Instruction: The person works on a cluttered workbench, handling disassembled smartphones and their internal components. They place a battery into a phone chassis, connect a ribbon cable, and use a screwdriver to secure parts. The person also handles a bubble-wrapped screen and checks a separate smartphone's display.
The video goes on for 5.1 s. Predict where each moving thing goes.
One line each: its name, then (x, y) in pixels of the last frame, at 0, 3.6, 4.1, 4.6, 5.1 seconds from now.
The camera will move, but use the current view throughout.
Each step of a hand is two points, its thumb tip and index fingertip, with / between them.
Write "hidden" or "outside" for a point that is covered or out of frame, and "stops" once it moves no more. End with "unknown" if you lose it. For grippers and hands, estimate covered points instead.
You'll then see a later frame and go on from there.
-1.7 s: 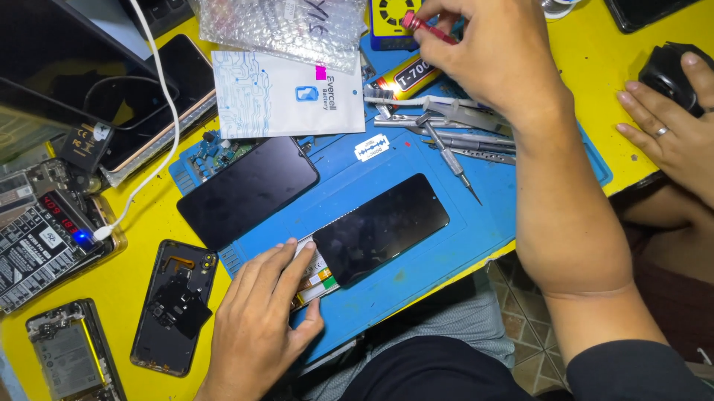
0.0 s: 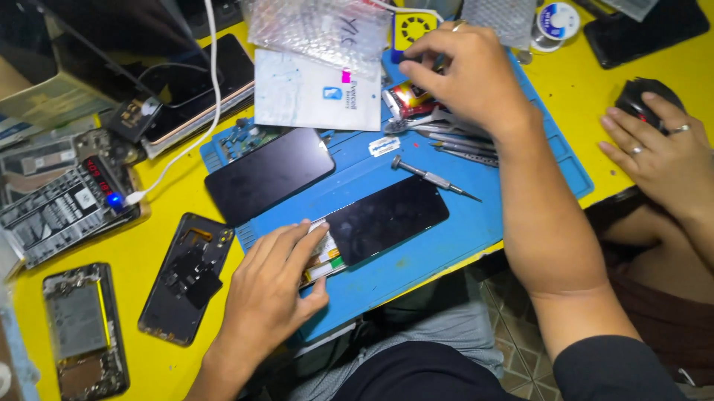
left hand: (317, 276)/(324, 229) (304, 267)/(310, 266) (304, 265)/(305, 265) (311, 269)/(311, 272) (323, 276)/(316, 274)

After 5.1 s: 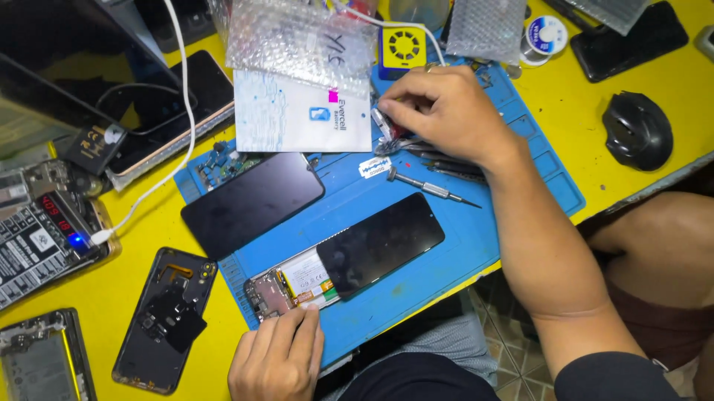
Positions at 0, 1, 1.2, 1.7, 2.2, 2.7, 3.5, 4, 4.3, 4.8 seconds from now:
left hand: (323, 316)/(315, 313) (324, 332)/(312, 314) (325, 322)/(313, 316) (322, 319)/(316, 312) (234, 223)/(238, 219) (258, 219)/(257, 218) (273, 220)/(272, 214) (228, 209)/(229, 201) (226, 206)/(230, 203) (265, 226)/(267, 224)
right hand: (381, 107)/(381, 104) (382, 106)/(381, 105) (382, 107)/(381, 104) (382, 106)/(382, 100) (355, 120)/(355, 119) (360, 86)/(377, 107) (358, 90)/(376, 106) (357, 86)/(374, 107) (359, 83)/(372, 107) (350, 91)/(363, 111)

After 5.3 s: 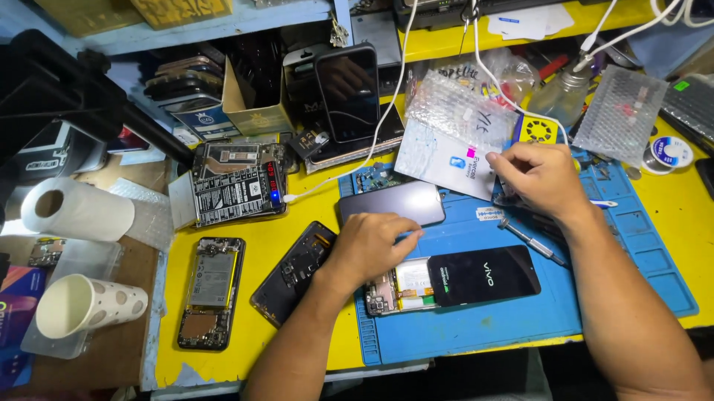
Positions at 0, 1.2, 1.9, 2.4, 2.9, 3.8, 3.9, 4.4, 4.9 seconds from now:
black smartphone in a dark case: (349, 95) (350, 96) (289, 104) (311, 149) (323, 145) (335, 146) (338, 145) (346, 145) (332, 142)
left hand: (420, 230)/(418, 232) (335, 107)/(333, 112) (285, 108)/(311, 85) (250, 117)/(348, 121) (260, 108)/(365, 116) (276, 112)/(381, 123) (279, 110)/(383, 122) (285, 123)/(382, 129) (278, 118)/(370, 117)

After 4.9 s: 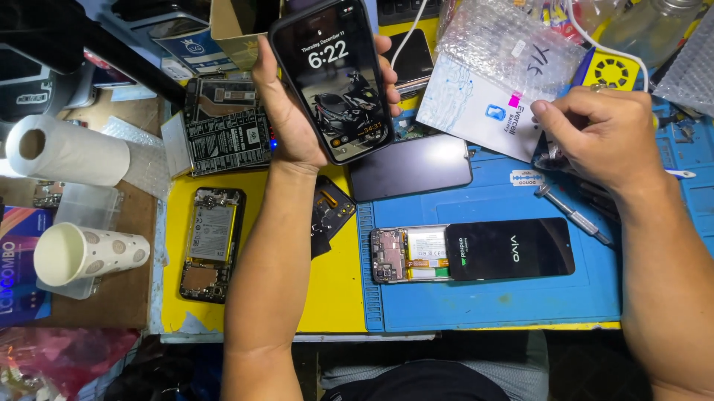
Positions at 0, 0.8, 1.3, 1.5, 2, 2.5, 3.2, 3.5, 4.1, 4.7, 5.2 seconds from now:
black smartphone in a dark case: (331, 80) (328, 34) (323, 17) (326, 12) (323, 15) (307, 4) (316, 1) (295, 7) (196, 39) (177, 41) (175, 50)
left hand: (262, 43)/(386, 46) outside outside outside outside outside outside outside (124, 18)/(147, 9) (113, 32)/(114, 5) (139, 61)/(149, 43)
right hand: (540, 104)/(555, 127) (533, 110)/(547, 129) (534, 110)/(547, 129) (534, 110)/(547, 130) (534, 110)/(549, 130) (533, 111)/(546, 130) stops

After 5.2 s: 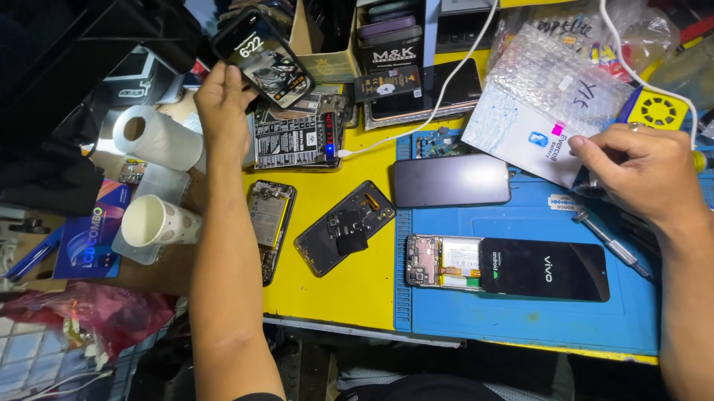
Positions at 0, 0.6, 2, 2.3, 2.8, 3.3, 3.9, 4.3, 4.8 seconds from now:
left hand: (235, 67)/(245, 53) (223, 67)/(230, 53) (462, 210)/(472, 159) (463, 203)/(468, 169) (448, 190)/(446, 186) (403, 160)/(432, 148) (453, 218)/(449, 222) (461, 219)/(453, 221) (449, 199)/(461, 197)
right hand: (576, 140)/(588, 157) (578, 139)/(590, 157) (583, 138)/(596, 157) (589, 136)/(597, 150) (598, 137)/(603, 156) (590, 137)/(601, 161) (593, 133)/(602, 160) (587, 139)/(592, 160) (596, 128)/(594, 154)

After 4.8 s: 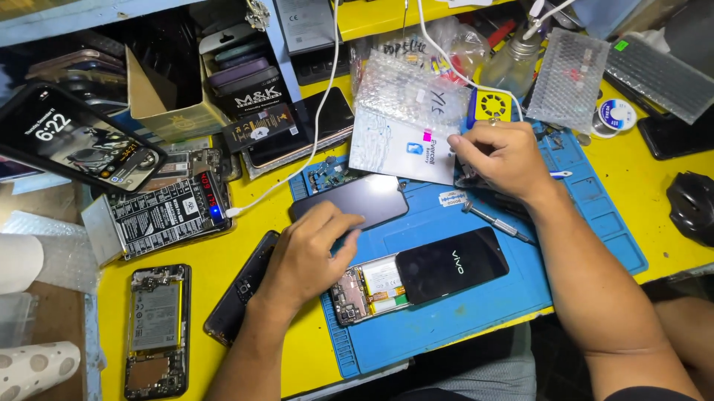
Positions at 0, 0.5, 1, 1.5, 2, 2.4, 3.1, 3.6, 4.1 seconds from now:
bubble-wrap pouch with marker writing: (413, 91) (413, 91) (410, 83) (399, 129) (419, 72) (404, 75) (393, 58) stops
white Evercell battery packet: (403, 146) (403, 146) (403, 129) (398, 146) (415, 96) (396, 96) (390, 73) (390, 79) (390, 79)
left hand: (352, 231)/(362, 226) (340, 221)/(355, 216) (334, 216)/(342, 213) (330, 214)/(337, 209) (328, 213)/(335, 205) (325, 212)/(329, 205) (325, 214)/(328, 206) (355, 223)/(358, 218) (342, 220)/(348, 213)
right hand: (452, 133)/(458, 155) (448, 142)/(449, 131) (439, 114)/(429, 93) (411, 148)/(416, 113) (444, 82)/(444, 53) (414, 86)/(445, 47) (411, 45)/(426, 31) (400, 177)/(397, 172) (448, 133)/(445, 130)

